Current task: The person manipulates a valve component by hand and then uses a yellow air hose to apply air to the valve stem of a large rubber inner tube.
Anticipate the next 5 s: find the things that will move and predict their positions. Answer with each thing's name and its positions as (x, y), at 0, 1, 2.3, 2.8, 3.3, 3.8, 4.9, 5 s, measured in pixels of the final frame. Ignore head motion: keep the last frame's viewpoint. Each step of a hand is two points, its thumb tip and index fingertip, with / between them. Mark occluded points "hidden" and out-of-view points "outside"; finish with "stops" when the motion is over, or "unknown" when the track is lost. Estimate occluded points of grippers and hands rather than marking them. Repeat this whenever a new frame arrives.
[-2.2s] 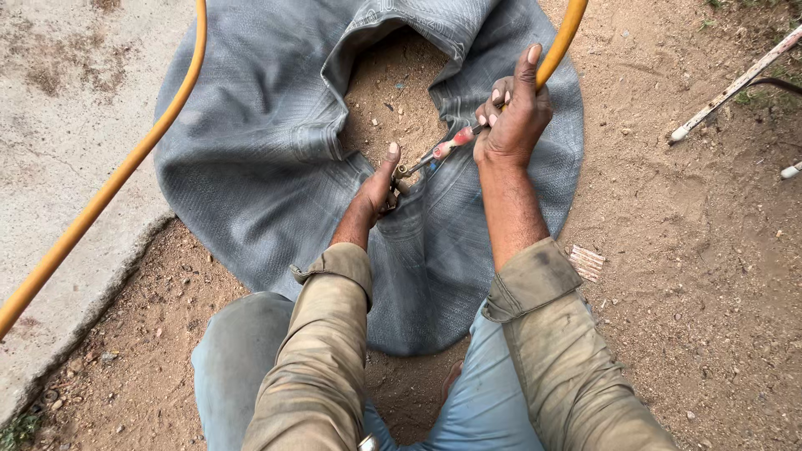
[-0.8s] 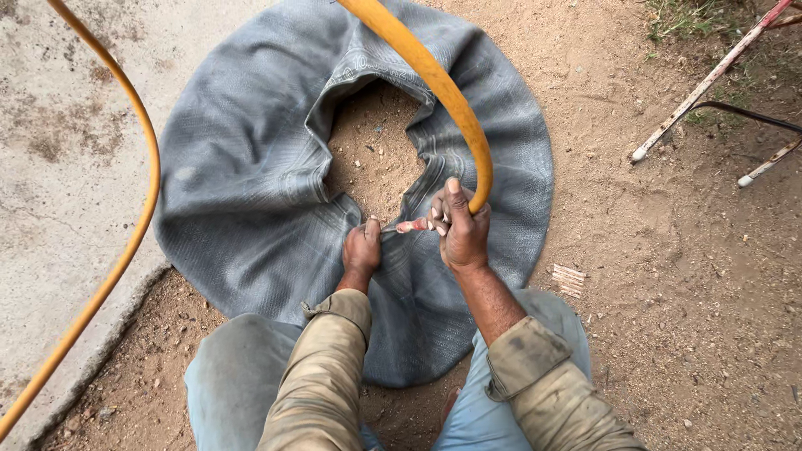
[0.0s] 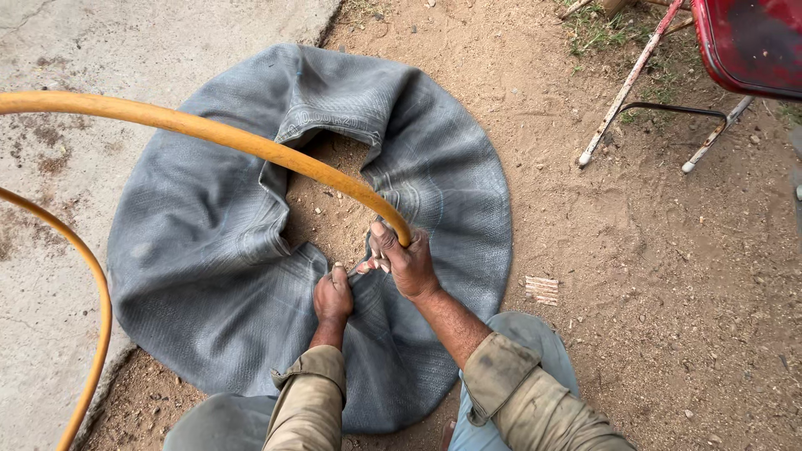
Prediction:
yellow air hose: (226, 134) (223, 122) (218, 158) (215, 105) (192, 109) (204, 121) (187, 200) (187, 205)
left hand: (338, 263)/(345, 280) (339, 263)/(348, 283) (346, 264)/(352, 275) (349, 268)/(352, 280) (353, 247)/(360, 280) (357, 267)/(356, 271) (360, 281)/(353, 283) (360, 279)/(353, 280)
right hand: (377, 225)/(382, 249) (382, 223)/(381, 247) (364, 248)/(367, 274) (369, 245)/(368, 272) (364, 252)/(362, 278) (363, 265)/(362, 286) (348, 278)/(355, 296) (349, 281)/(357, 296)

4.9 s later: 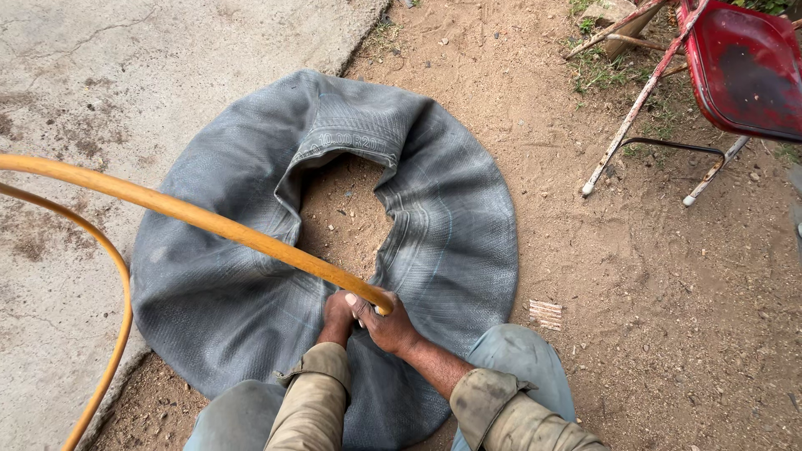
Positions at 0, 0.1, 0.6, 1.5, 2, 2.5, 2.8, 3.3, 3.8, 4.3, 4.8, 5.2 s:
yellow air hose: (200, 218) (200, 223) (199, 223) (200, 207) (197, 216) (196, 232) (195, 213) (195, 222) (195, 232) (190, 232) (188, 240) (183, 238)
left hand: (363, 302)/(356, 303) (362, 300)/(356, 301) (364, 300)/(357, 301) (370, 299)/(363, 295) (364, 287)/(354, 289) (358, 282)/(346, 293) stops

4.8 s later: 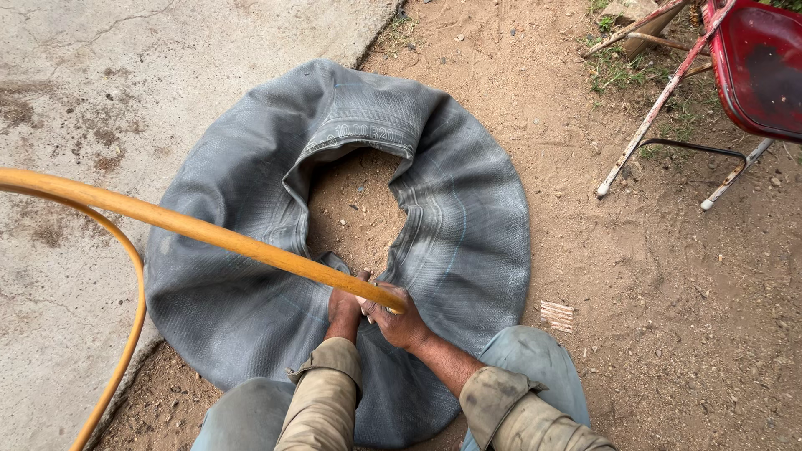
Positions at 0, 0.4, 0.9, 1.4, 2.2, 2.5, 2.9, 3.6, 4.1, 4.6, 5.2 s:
yellow air hose: (203, 231) (198, 228) (201, 218) (202, 207) (203, 214) (207, 212) (204, 225) (203, 224) (201, 224) (199, 208) (199, 216)

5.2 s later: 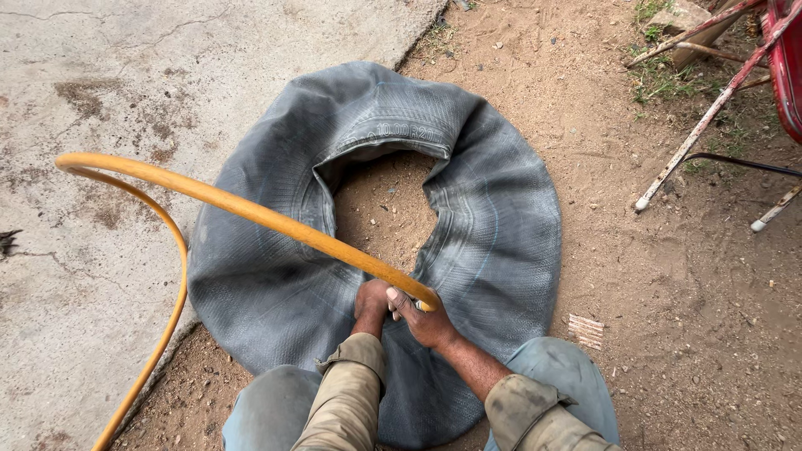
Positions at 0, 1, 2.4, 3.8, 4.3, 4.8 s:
yellow air hose: (244, 208) (246, 213) (245, 217) (238, 226) (242, 244) (250, 192)
left hand: (399, 275)/(389, 287) (397, 269)/(389, 285) (397, 268)/(387, 283) (395, 274)/(373, 284) stops
right hand: (389, 292)/(392, 307) (391, 291)/(395, 306) (391, 290)/(395, 306) (421, 294)/(411, 273) (383, 313)/(395, 309) (389, 300)/(397, 304)

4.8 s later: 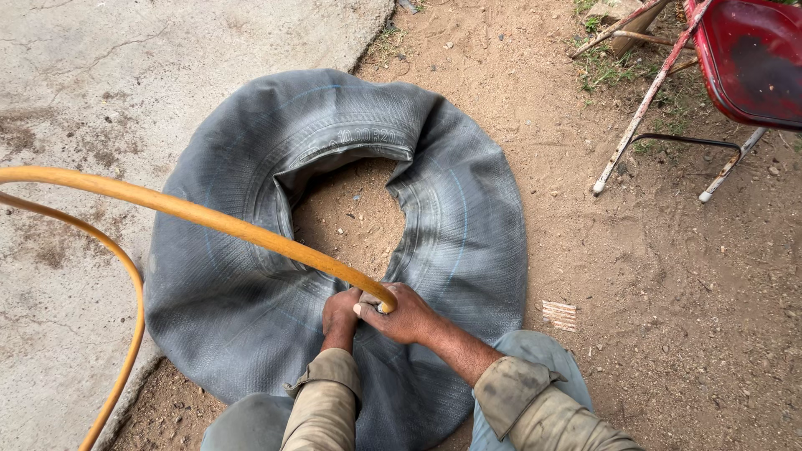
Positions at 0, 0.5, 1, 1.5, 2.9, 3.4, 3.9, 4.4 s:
yellow air hose: (200, 214) (192, 268) (191, 261) (192, 264) (189, 254) (190, 256) (187, 261) (183, 249)

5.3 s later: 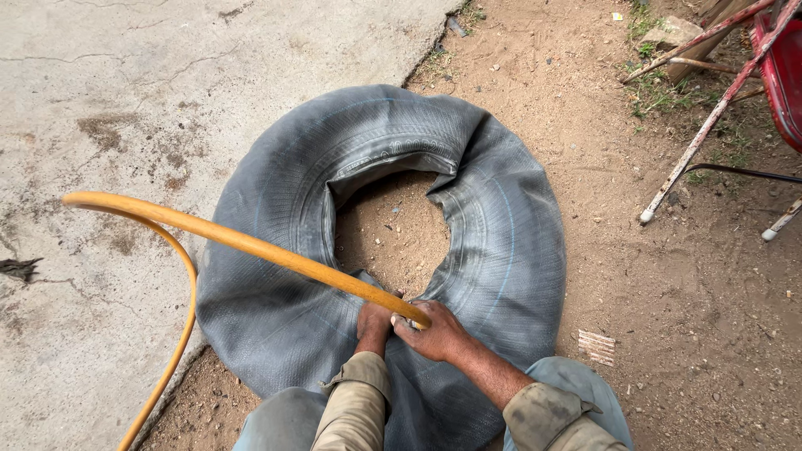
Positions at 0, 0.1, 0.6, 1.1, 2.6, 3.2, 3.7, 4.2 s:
yellow air hose: (244, 242) (243, 244) (245, 245) (242, 251) (248, 232) (250, 222) (244, 225) (241, 244)
right hand: (395, 322)/(407, 330) (395, 323)/(408, 330) (395, 325)/(406, 330) (396, 326)/(403, 325) (398, 322)/(403, 319) stops

